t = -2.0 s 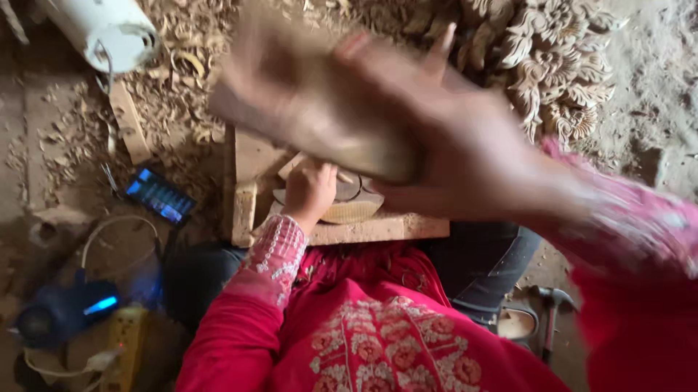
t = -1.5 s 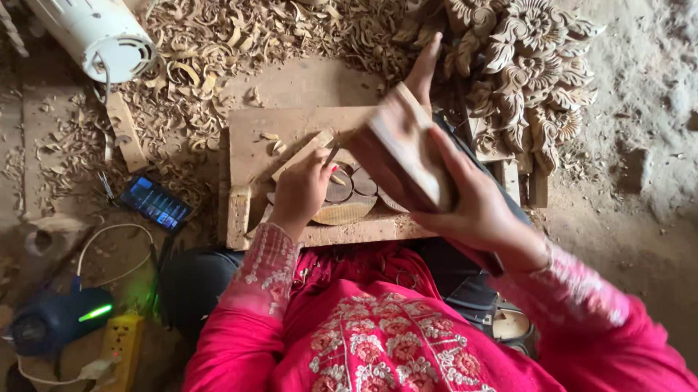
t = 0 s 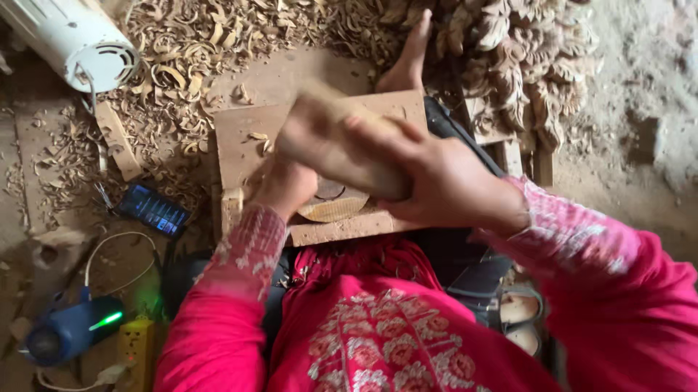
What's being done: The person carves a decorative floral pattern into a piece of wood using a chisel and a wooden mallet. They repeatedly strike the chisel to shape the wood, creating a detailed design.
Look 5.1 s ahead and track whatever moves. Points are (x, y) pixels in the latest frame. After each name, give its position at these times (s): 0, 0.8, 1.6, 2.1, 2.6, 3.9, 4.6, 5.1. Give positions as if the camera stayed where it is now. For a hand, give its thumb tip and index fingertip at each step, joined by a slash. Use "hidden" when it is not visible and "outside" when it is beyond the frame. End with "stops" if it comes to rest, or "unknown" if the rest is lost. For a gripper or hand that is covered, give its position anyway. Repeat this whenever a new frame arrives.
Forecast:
wooden mallet: (349, 147) (466, 149) (442, 139) (487, 129) (366, 88) (431, 167) (429, 192) (568, 102)
metal chisel: hidden (284, 152) (214, 149) (320, 139) hidden (329, 148) (328, 149) (352, 137)
left hand: (298, 132)/(299, 118) (302, 154)/(294, 151) (236, 144)/(233, 144) (325, 145)/(324, 145) (330, 150)/(329, 143) (331, 147)/(330, 147) (332, 150)/(329, 152) (347, 145)/(349, 140)
right hand: (395, 210)/(381, 116) (467, 218)/(514, 120) (445, 215)/(490, 109) (480, 219)/(555, 101) (383, 186)/(354, 44) (430, 212)/(461, 136) (430, 236)/(459, 177) (421, 205)/(456, 104)

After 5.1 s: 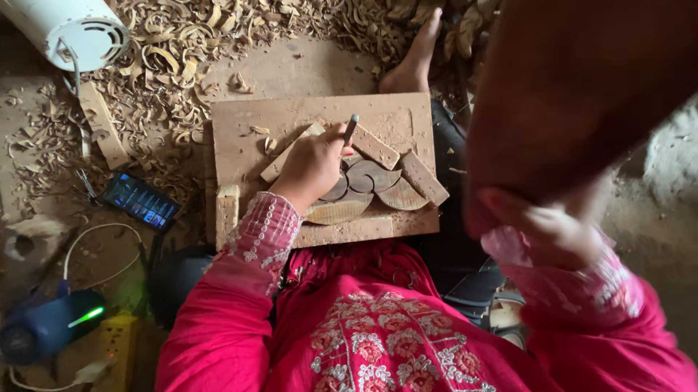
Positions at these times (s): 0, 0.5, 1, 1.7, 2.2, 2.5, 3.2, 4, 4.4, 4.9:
wooden mallet: (567, 103) (361, 104) (478, 157) (414, 137) (477, 133) (331, 123) (456, 166) (349, 97) stops
metal chisel: (348, 136) (339, 142) (330, 148) (269, 111) (318, 143) (296, 140) (245, 132) (235, 234) (243, 218) (243, 224)
wooden board with floral carving: (325, 171) (325, 171) (325, 171) (325, 171) (325, 171) (325, 171) (325, 171) (325, 171) (325, 171) (371, 168)
left hand: (343, 145)/(345, 140) (324, 129)/(326, 136) (327, 150)/(331, 151) (297, 120)/(294, 110) (321, 143)/(317, 143) (302, 133)/(294, 125) (254, 126)/(250, 124) (249, 216)/(239, 232) (252, 213)/(242, 228) (249, 224)/(238, 233)
right hand: (420, 203)/(456, 104) (402, 185)/(401, 76) (472, 225)/(518, 134) (424, 222)/(460, 112) (444, 250)/(502, 108) (377, 213)/(371, 119) (441, 219)/(484, 145) (426, 116)/(437, 96) (422, 120)/(426, 110) (434, 116)/(439, 99)

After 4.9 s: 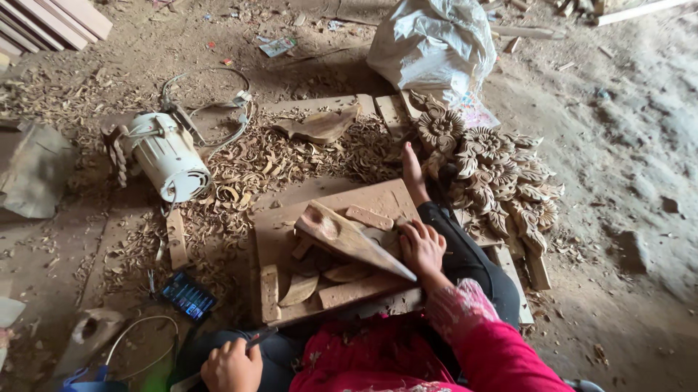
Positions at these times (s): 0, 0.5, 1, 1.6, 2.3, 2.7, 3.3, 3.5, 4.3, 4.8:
wooden mallet: (347, 237) (347, 237) (347, 237) (347, 237) (338, 229) (309, 234) (309, 234) (309, 234) (330, 222) (323, 227)
metal chisel: (246, 343) (246, 347) hidden hidden hidden (274, 301) (268, 304) (268, 302) (278, 299) (278, 301)
wooden board with floral carving: (340, 250) (345, 246) (349, 242) (345, 245) (318, 244) stops
left hand: (252, 343)/(241, 352) (255, 338)/(243, 343) (248, 295)/(235, 295) (279, 217)/(264, 222) (273, 257)/(263, 253) (281, 289)/(274, 289) (277, 291)/(271, 291) (278, 291)/(271, 290) (286, 296)/(279, 291) (287, 296)/(279, 289)
right hand: (402, 238)/(403, 226) (412, 240)/(421, 228) (416, 228)/(422, 215) (421, 224)/(425, 214) (333, 256)/(341, 214) (393, 331)/(374, 278) (431, 370)/(412, 288) (427, 374)/(411, 284) (335, 253)/(340, 203) (326, 254)/(331, 210)

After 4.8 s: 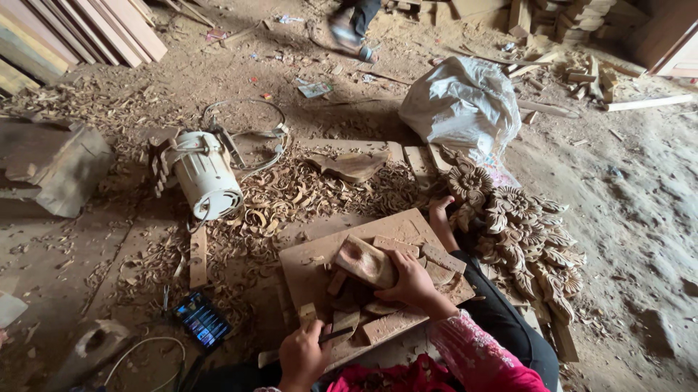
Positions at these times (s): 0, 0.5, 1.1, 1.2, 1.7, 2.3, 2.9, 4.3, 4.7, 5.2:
wooden mallet: (374, 267) (369, 274) (461, 289) (502, 306) (558, 364) (567, 366) (594, 344) (510, 316) (593, 356) (580, 388)
metal chisel: (322, 340) (322, 339) (316, 336) (318, 336) (454, 320) (433, 304) (429, 304) (421, 313) (345, 284) (431, 330)
left hand: (331, 336)/(323, 327) (328, 336)/(321, 330) (325, 341)/(320, 332) (332, 332)/(328, 325) (493, 349)/(480, 329) (487, 319)/(474, 313) (477, 300)/(471, 308) (462, 312)/(460, 317) (377, 289)/(379, 291) (473, 348)/(461, 349)
right hand: (377, 295)/(385, 250) (369, 304)/(378, 258) (456, 326)/(478, 283) (495, 341)/(526, 301) (539, 386)/(587, 362) outside/(592, 372) (541, 380)/(566, 335) (524, 331)/(542, 289) (581, 388)/(613, 330) outside/(617, 367)

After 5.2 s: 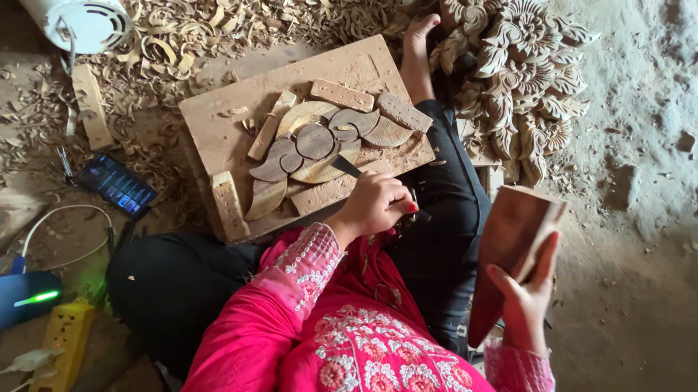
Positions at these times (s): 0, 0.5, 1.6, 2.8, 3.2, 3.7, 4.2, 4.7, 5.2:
wooden mallet: (513, 250) (459, 234) (399, 160) (394, 255) (389, 246) (434, 226) (404, 154) (415, 163) (433, 231)
metal chisel: (376, 185) (363, 176) (366, 204) (343, 186) (338, 183) (343, 173) (312, 174) (345, 206) (334, 194)
left hand: (417, 208)/(404, 207) (413, 200)/(398, 198) (383, 204)/(362, 215) (385, 202)/(369, 213) (379, 196)/(369, 203) (373, 188)/(361, 196) (337, 181)/(325, 193) (361, 221)/(345, 223) (347, 211)/(333, 218)
right hand: (495, 272)/(560, 235) (423, 288)/(440, 247) (388, 196)/(428, 146) (416, 298)/(460, 234) (408, 298)/(449, 236) (406, 272)/(454, 212) (393, 195)/(417, 136) (401, 198)/(441, 146) (423, 287)/(464, 224)

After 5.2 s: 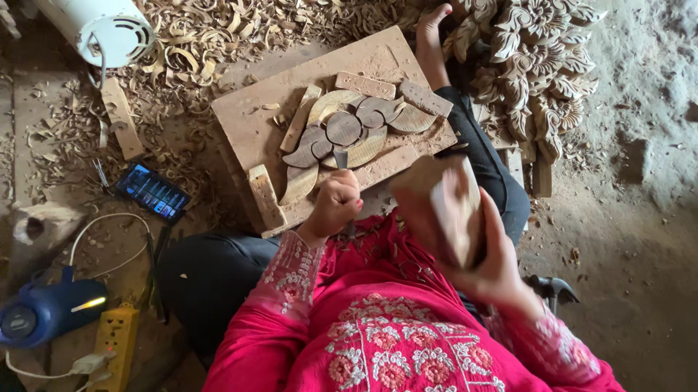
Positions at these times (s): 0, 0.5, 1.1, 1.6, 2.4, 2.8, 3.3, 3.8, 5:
wooden mallet: (445, 212) (347, 368) (321, 350) (395, 175) (441, 154) (447, 152) (421, 73) (433, 64) (420, 64)
metal chisel: (345, 185) (338, 189) (332, 184) (328, 157) (321, 110) (345, 117) (353, 132) (347, 131) (350, 127)
left hand: (358, 201)/(345, 208) (344, 203)/(338, 204) (341, 195)/(336, 197) (307, 145)/(315, 166) (340, 126)/(334, 125) (355, 135)/(352, 131) (360, 135)/(353, 133) (346, 145)/(345, 144) (359, 130)/(353, 132)
right hand: (438, 269)/(476, 203) (368, 365)/(331, 312) (371, 343)/(329, 317) (406, 232)/(411, 174) (430, 194)/(473, 145) (437, 192)/(477, 140) (451, 92)/(459, 29) (439, 126)/(471, 49) (454, 70)/(452, 29)

